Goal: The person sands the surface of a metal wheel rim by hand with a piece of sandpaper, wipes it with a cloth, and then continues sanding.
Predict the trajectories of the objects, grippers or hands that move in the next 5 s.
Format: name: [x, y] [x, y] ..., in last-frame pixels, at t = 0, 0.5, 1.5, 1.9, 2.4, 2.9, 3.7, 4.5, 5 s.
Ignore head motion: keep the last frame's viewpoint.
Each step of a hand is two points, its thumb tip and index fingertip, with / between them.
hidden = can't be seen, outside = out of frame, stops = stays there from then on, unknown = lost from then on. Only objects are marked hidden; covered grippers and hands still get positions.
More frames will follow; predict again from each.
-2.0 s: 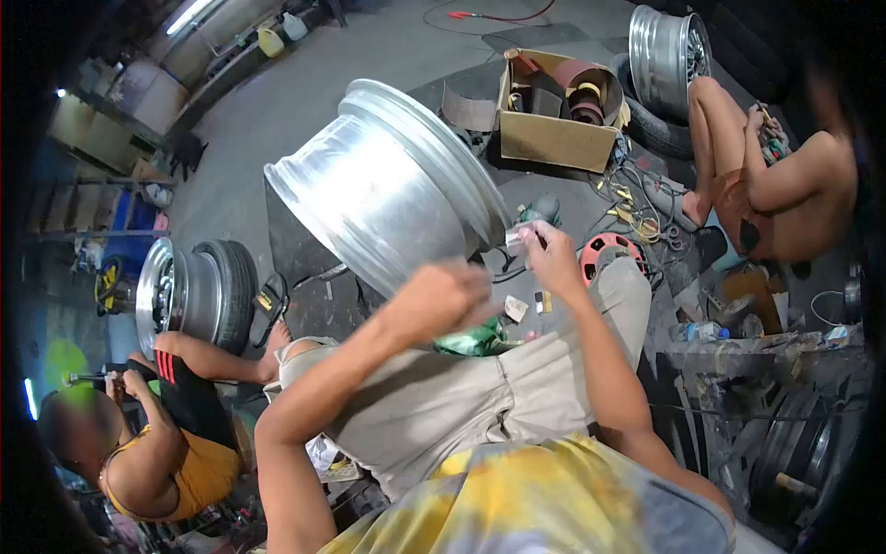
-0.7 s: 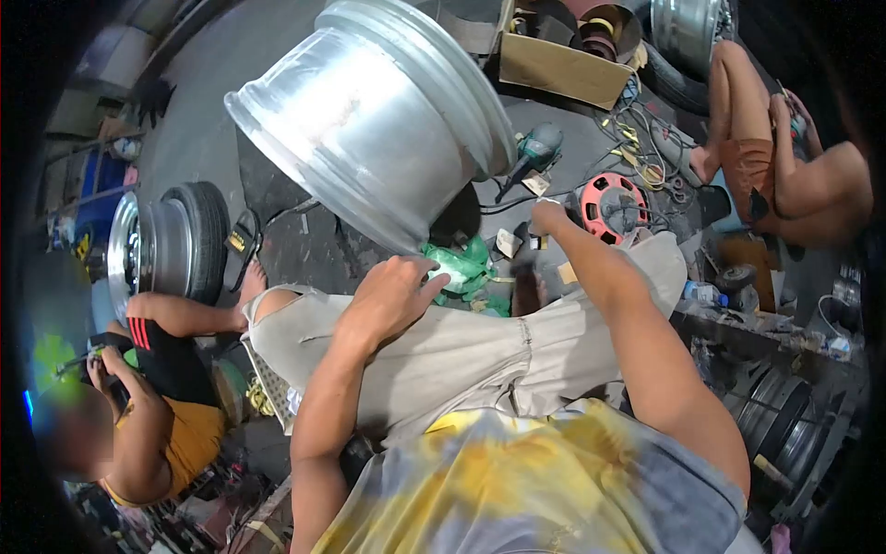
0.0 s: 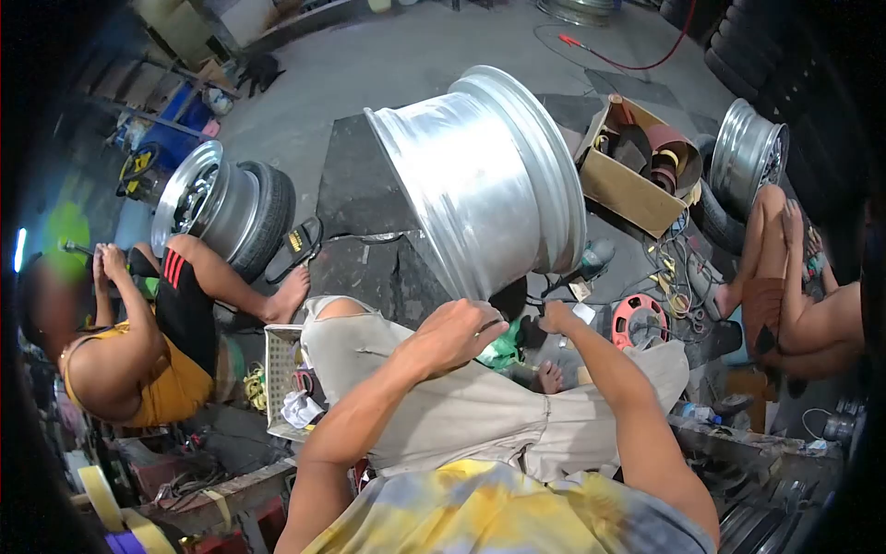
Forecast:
small piece of sandpaper: hidden [604, 255] [472, 201] [463, 198] [467, 189] [470, 192] [473, 166] [465, 197] [466, 164]
left hand: [501, 328]/[491, 324] [379, 151]/[386, 157] [410, 143]/[410, 145] [400, 125]/[393, 138] [396, 112]/[389, 115] [394, 110]/[387, 113] [401, 115]/[388, 117] stops
right hand: [535, 322]/[547, 310] [601, 260]/[603, 254] [481, 210]/[479, 180] [476, 207]/[472, 178] [480, 194]/[479, 169] [479, 202]/[479, 172] [486, 192]/[480, 159] [479, 220]/[470, 185] [477, 193]/[468, 162]

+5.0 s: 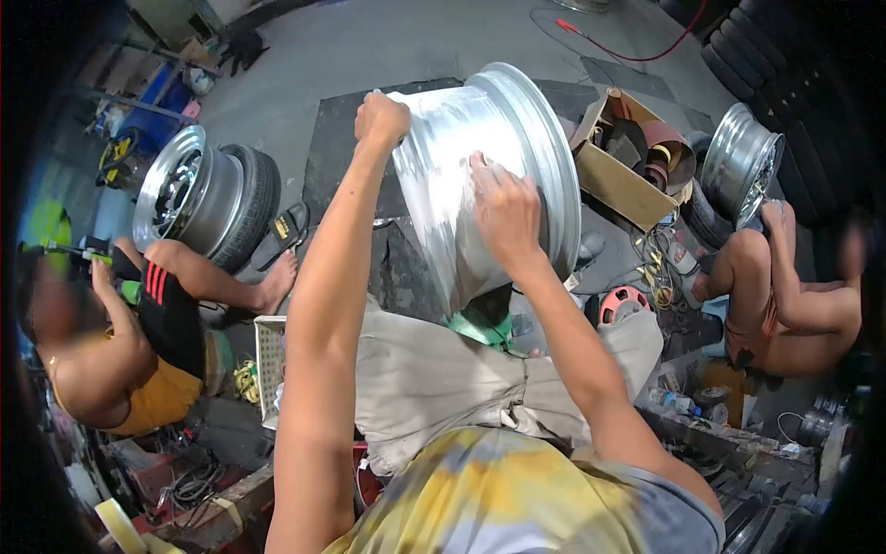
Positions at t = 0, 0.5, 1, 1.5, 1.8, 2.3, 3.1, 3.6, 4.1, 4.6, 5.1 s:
small piece of sandpaper: [472, 168] [478, 203] [462, 194] [468, 185] [457, 163] [452, 193] [434, 155] [442, 199] [444, 202] [428, 159] [443, 193]
right hand: [482, 198]/[474, 166] [483, 221]/[488, 202] [463, 217]/[472, 203] [475, 195]/[474, 176] [462, 187]/[455, 156] [464, 218]/[453, 191] [456, 185]/[440, 160] [455, 230]/[443, 193] [454, 241]/[444, 199] [449, 197]/[434, 162] [461, 220]/[446, 184]

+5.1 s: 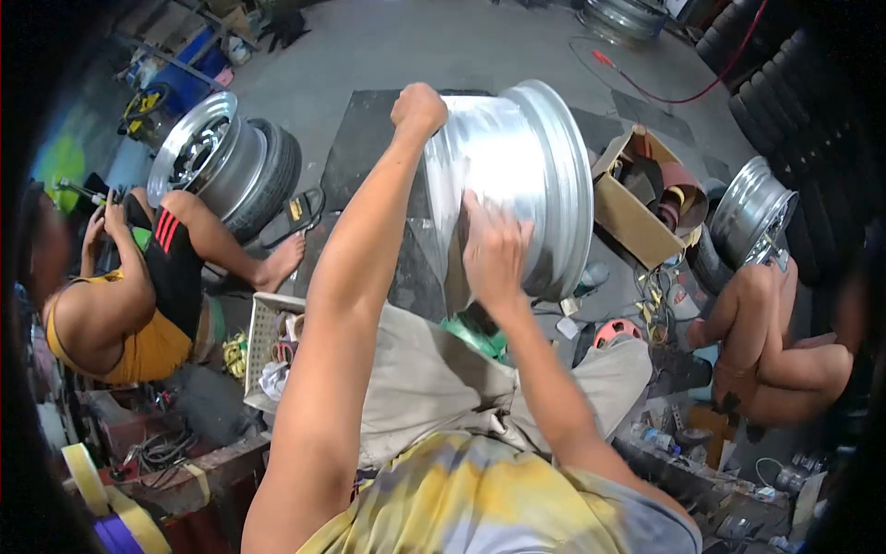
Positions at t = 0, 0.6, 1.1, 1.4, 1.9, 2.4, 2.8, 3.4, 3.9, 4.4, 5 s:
small piece of sandpaper: [468, 198] [470, 175] [472, 200] [476, 195] [490, 156] [500, 183] [500, 157] [508, 153] [515, 181] [508, 192] [503, 180]
right hand: [481, 227]/[472, 189] [480, 202]/[473, 175] [482, 227]/[472, 195] [485, 213]/[478, 183] [493, 185]/[491, 154] [506, 210]/[504, 179] [508, 185]/[501, 152] [516, 181]/[510, 150] [523, 207]/[515, 178] [517, 217]/[508, 186] [513, 210]/[503, 179]

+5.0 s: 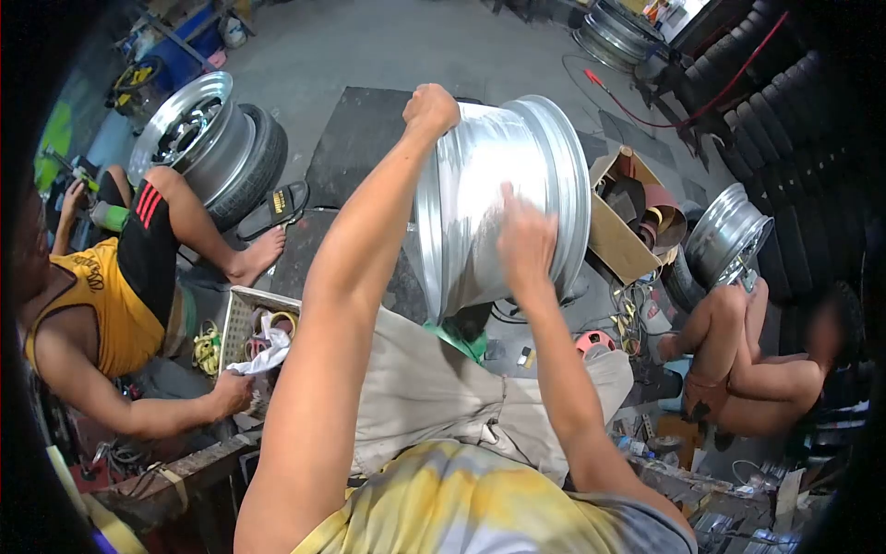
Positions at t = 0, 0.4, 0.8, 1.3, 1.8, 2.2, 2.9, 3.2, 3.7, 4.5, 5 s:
small piece of sandpaper: [507, 190] [499, 209] [500, 179] [486, 207] [486, 175] [480, 170] [543, 251] [619, 307] [609, 298] [603, 301] [637, 309]
left hand: [439, 108]/[434, 107] [439, 110]/[431, 109] [440, 112]/[430, 109] [438, 106]/[430, 104] [435, 108]/[427, 106] [432, 102]/[421, 99] [438, 99]/[425, 100] [460, 85]/[443, 83] [476, 208]/[476, 163] [515, 318]/[505, 296] [487, 363]/[472, 351]
right hand: [515, 220]/[507, 188] [507, 234]/[503, 202] [504, 205]/[500, 177] [491, 229]/[487, 199] [486, 202]/[484, 168] [478, 205]/[472, 178] [546, 279]/[539, 252] [611, 311]/[616, 295] [595, 307]/[610, 285] [592, 307]/[605, 288] [626, 312]/[633, 303]

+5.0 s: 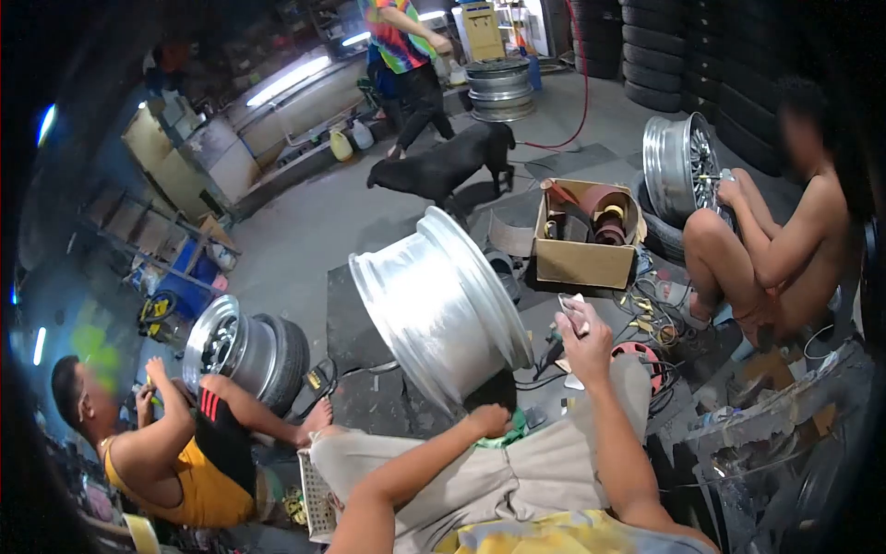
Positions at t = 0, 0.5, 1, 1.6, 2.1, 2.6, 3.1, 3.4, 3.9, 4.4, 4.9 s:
large silver wheel rim: [440, 307] [440, 307] [440, 307] [440, 307] [440, 308] [439, 305] [441, 307] [442, 307] [458, 306] stops
small piece of sandpaper: [572, 307] [587, 320] [562, 329] [548, 329] [470, 210] [464, 218] [470, 221] [471, 231] [479, 221] [422, 303] [433, 308]
green cloth: [509, 431] [509, 431] [504, 433] [462, 393] [359, 224] [401, 232] [471, 355] [457, 343] [360, 251] hidden hidden
left hand: [513, 428]/[499, 425] [493, 454]/[483, 453] [480, 441]/[479, 431] [440, 396]/[457, 388] [334, 215]/[339, 200] [393, 242]/[385, 251] [460, 396]/[471, 370] [439, 372]/[448, 347] [361, 260]/[356, 259] [368, 258]/[360, 260] [381, 251]/[363, 261]
right hand: [560, 318]/[567, 306] [572, 328]/[579, 312] [553, 337]/[558, 317] [537, 338]/[543, 319] [455, 233]/[473, 200] [455, 232]/[470, 211] [456, 234]/[473, 214] [457, 239]/[470, 224] [473, 227]/[477, 214] [427, 315]/[417, 299] [433, 314]/[426, 298]

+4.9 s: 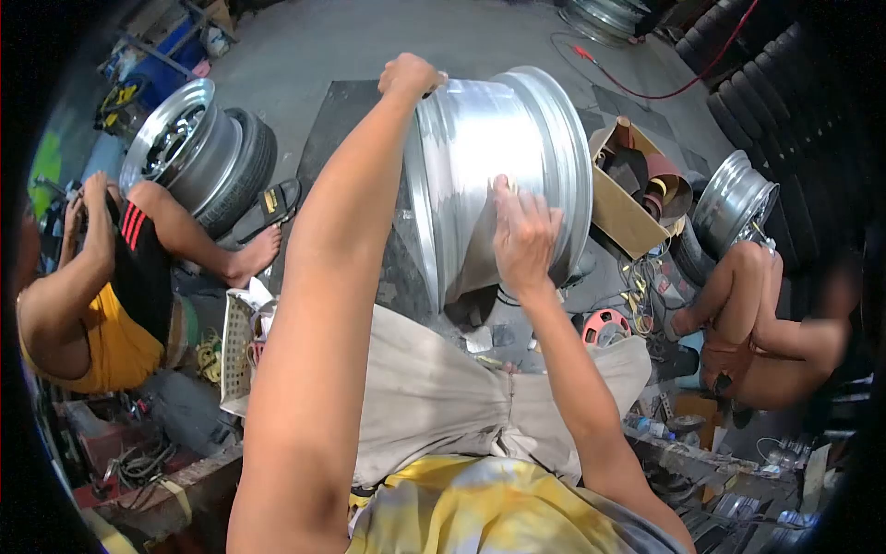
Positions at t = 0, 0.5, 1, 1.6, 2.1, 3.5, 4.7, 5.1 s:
small piece of sandpaper: [504, 186] [497, 147] [506, 180] [504, 176] [506, 143] [492, 191] [482, 190] [478, 207]
left hand: [448, 80]/[412, 82] [419, 86]/[411, 79] stops
right hand: [500, 193]/[502, 169] [508, 179]/[503, 152] [510, 198]/[505, 169] [505, 181]/[500, 161] [513, 164]/[504, 134] [502, 220]/[493, 186] [492, 221]/[485, 182] [486, 238]/[479, 203]

